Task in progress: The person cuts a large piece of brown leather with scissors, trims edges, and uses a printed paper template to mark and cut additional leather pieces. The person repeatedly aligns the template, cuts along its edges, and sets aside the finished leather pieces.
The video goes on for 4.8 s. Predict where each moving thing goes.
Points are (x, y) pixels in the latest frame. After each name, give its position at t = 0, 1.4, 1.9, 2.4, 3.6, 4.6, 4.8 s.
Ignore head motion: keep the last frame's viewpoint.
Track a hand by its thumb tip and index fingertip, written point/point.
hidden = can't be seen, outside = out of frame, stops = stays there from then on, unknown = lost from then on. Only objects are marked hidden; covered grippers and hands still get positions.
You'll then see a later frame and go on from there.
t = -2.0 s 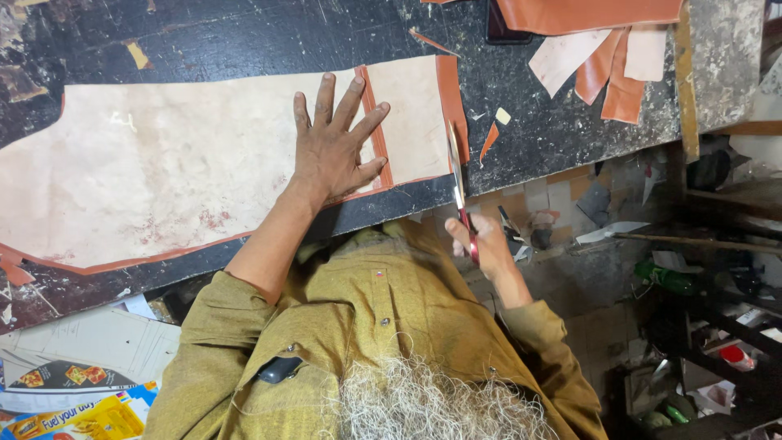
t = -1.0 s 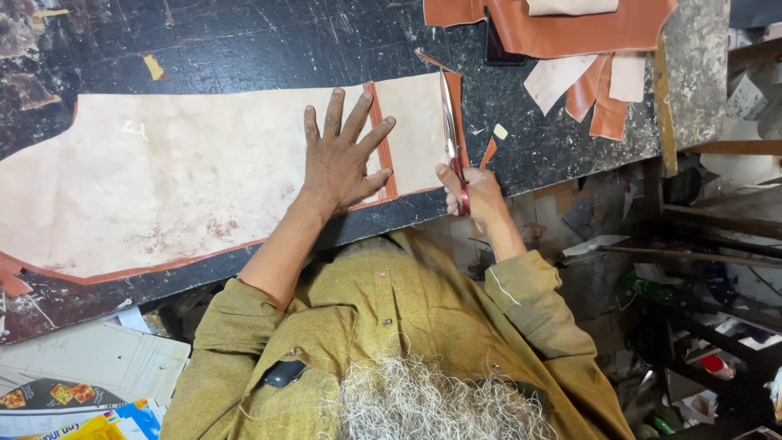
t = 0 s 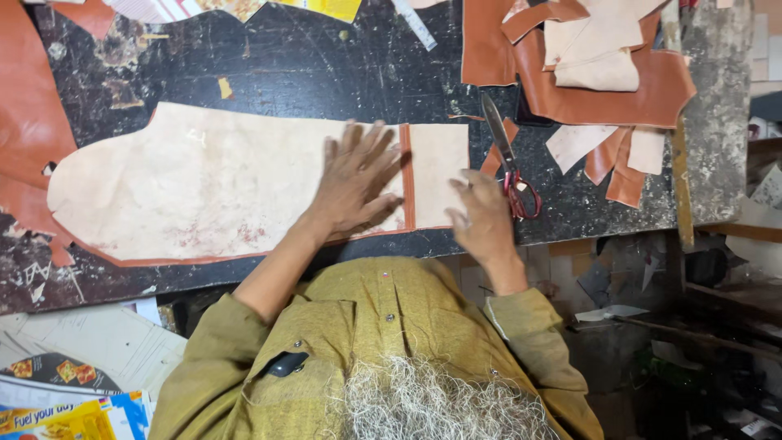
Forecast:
wide brown leather sleeve panel with pale back: (257, 183) (273, 188) (272, 186) hidden hidden hidden hidden
narrow brown leather panel with cuff: hidden hidden hidden hidden (253, 242) (344, 177) (333, 183)
left hand: (393, 196)/(394, 146) (224, 88)/(216, 59) (297, 153)/(285, 133) unknown
right hand: (453, 214)/(457, 183) (487, 108)/(496, 87) (489, 159)/(508, 141) (520, 114)/(527, 88) (384, 202)/(400, 174) (442, 178)/(454, 146) (428, 185)/(443, 145)

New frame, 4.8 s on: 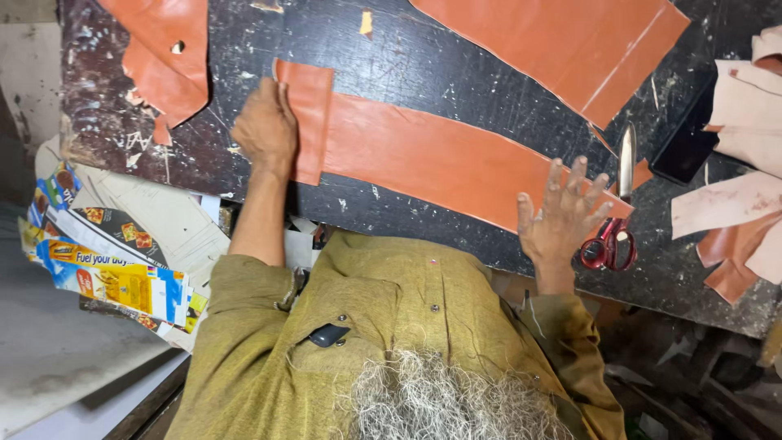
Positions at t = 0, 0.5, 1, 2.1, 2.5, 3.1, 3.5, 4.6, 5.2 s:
narrow brown leather panel with cuff: (428, 156) (402, 149) (274, 71) stops
wide brown leather sleeve panel with stained back: (556, 43) (556, 43) (556, 43) (435, 14) (582, 79) (406, 174) (401, 178) (430, 187) (431, 185)
white marking stick: hidden hidden hidden (618, 177) (602, 197) (587, 218) (600, 221) hidden hidden
left hand: (281, 81)/(270, 94) (242, 70)/(228, 88) (328, 91)/(318, 92) (619, 121)/(664, 101) outside (262, 159)/(237, 137) (257, 161)/(232, 143) (264, 160)/(240, 144) (295, 119)/(238, 89)
right hand: (519, 194)/(555, 160) (493, 192)/(529, 151) (594, 110)/(592, 100) (588, 191)/(669, 187) (637, 225)/(661, 162) (550, 220)/(583, 203) (583, 210)/(597, 211) (529, 212)/(558, 184) (528, 214)/(561, 184)

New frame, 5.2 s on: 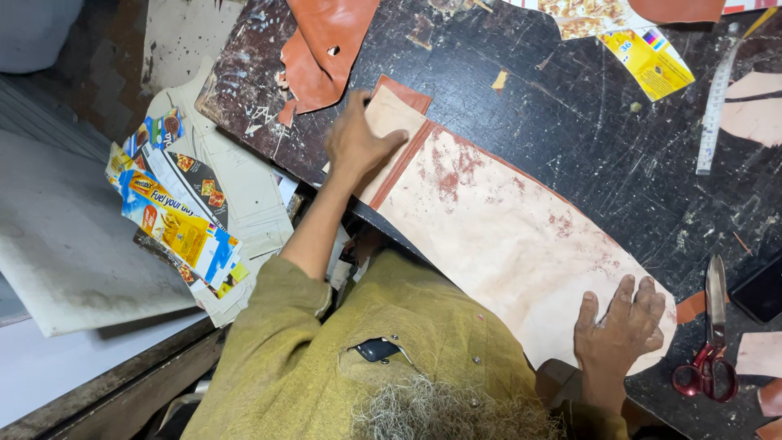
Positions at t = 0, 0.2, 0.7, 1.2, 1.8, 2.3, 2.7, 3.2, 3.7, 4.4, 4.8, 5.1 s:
wide brown leather sleeve panel with stained back: (501, 238) (500, 237) (494, 229) (494, 214) (499, 215) (503, 225) (499, 214) (498, 206) (505, 225) (504, 212) stops
left hand: (403, 140)/(364, 99) (413, 137)/(389, 115) (408, 139)/(398, 124) (407, 139)/(407, 140) (414, 141)/(410, 134) (418, 127)/(410, 120) (409, 130)/(413, 125) (413, 126)/(411, 114) (414, 134)/(413, 126) stops
right hand: (588, 297)/(628, 280) (585, 295)/(629, 279) (429, 198)/(447, 161) (424, 170)/(425, 146) (424, 166)/(430, 140) (424, 154)/(432, 131) (420, 135)/(431, 123) (420, 132)/(427, 124) (426, 140)/(429, 133) (430, 145)/(426, 133) (431, 144)/(429, 136) (431, 137)/(431, 138)

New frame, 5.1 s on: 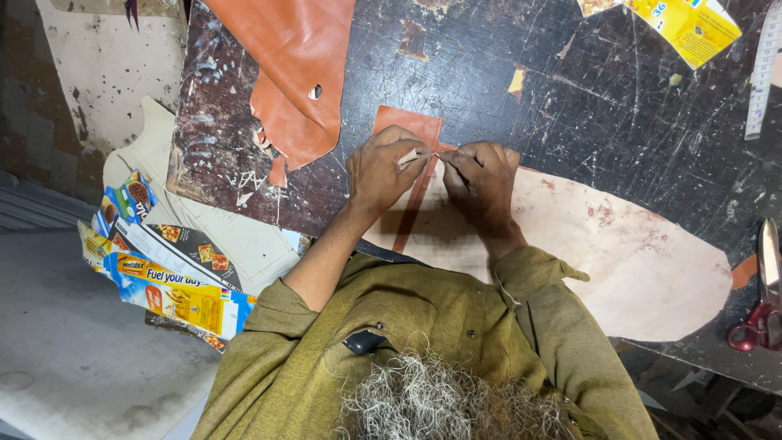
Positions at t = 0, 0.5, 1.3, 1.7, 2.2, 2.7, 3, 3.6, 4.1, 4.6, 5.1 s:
wide brown leather sleeve panel with stained back: (550, 235) (546, 236) (504, 234) (503, 231) (500, 230) (512, 234) (530, 233) (534, 231) (530, 233) (534, 239) (514, 231)
left hand: (427, 156)/(423, 151) (428, 144)/(418, 140) (417, 144)/(412, 110) (413, 139)/(401, 110) (412, 136)/(399, 104) (418, 141)/(409, 107) (422, 140)/(407, 97) (474, 200)/(477, 175) (427, 194)/(381, 143) (423, 150)/(432, 124) (419, 144)/(420, 128)
right hand: (445, 159)/(446, 160) (443, 150)/(446, 148) (498, 188)/(524, 157) (584, 263)/(642, 249) (586, 264)/(645, 249) (591, 265)/(654, 251) (570, 253)/(630, 228) (420, 221)/(422, 184) (418, 227)/(416, 197) (416, 226)/(411, 197) (617, 237)/(634, 206)

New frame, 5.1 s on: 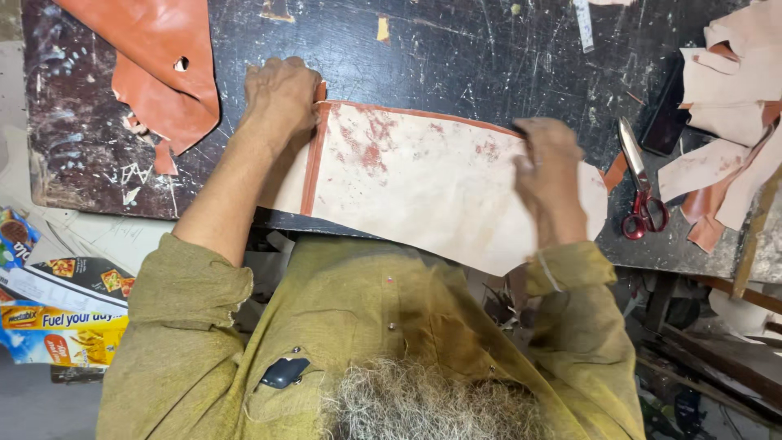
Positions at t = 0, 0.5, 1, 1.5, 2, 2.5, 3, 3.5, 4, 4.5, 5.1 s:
narrow brown leather panel with cuff: (422, 114) (455, 99) (472, 165) (445, 171) (433, 179) (467, 168) (461, 169) (445, 151) (447, 141) (446, 130) (442, 138)
wide brown leather sleeve panel with stained back: (428, 183) (453, 180) (500, 112) (466, 125) (496, 196) stops
white marking stick: hidden hidden hidden hidden hidden hidden hidden (591, 134) (590, 128) (590, 118) (588, 121)
left hand: (314, 113)/(312, 97) (306, 88)/(309, 80) (331, 166)/(333, 161) (326, 196)/(330, 185) (332, 194)/(328, 190) (327, 165)/(324, 155) (337, 169)/(342, 155) (334, 173)/(337, 156) (333, 161)/(331, 141) (329, 151)/(328, 127) (328, 159)/(323, 131)
right hand: (510, 161)/(515, 128) (566, 158)/(576, 142) (596, 183)/(592, 177) (567, 211)/(563, 198) (478, 191)/(485, 173) (368, 184)/(359, 158) (560, 181)/(586, 164) (572, 128)/(578, 134) (566, 119)/(577, 126) (564, 111)/(576, 124) (560, 114)/(573, 123)

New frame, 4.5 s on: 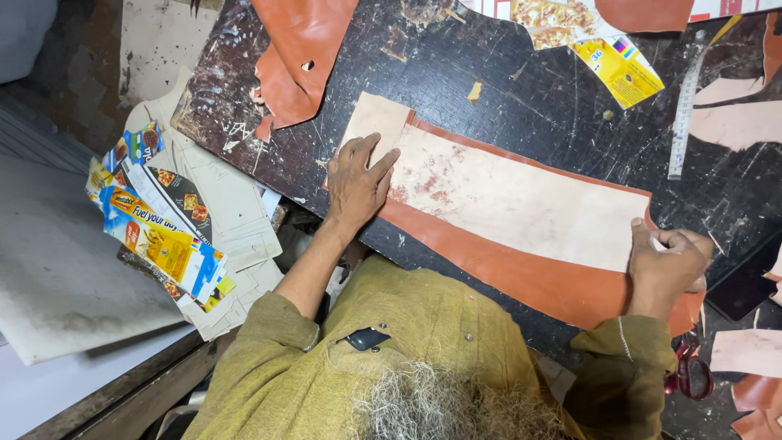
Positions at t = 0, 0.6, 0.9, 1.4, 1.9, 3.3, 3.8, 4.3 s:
narrow brown leather panel with cuff: (495, 196) (487, 199) (489, 202) (494, 207) (481, 194) (544, 212) (532, 205) (502, 197)
wide brown leather sleeve panel with stained back: (507, 263) (507, 263) (507, 263) (507, 263) (507, 263) (484, 257) (497, 249) (481, 257)
left hand: (390, 172)/(397, 152) (386, 178)/(391, 155) (399, 162)/(401, 137) (400, 166)/(403, 142) (396, 165)/(402, 142) (362, 101)/(351, 117) (362, 96)/(350, 100) (347, 143)/(339, 134)
right hand: (634, 228)/(643, 245) (628, 229)/(641, 243) (631, 232)/(644, 244) (632, 233)/(645, 246) (636, 221)/(649, 238) (614, 252)/(648, 227) (580, 237)/(620, 212) (616, 254)/(648, 255)

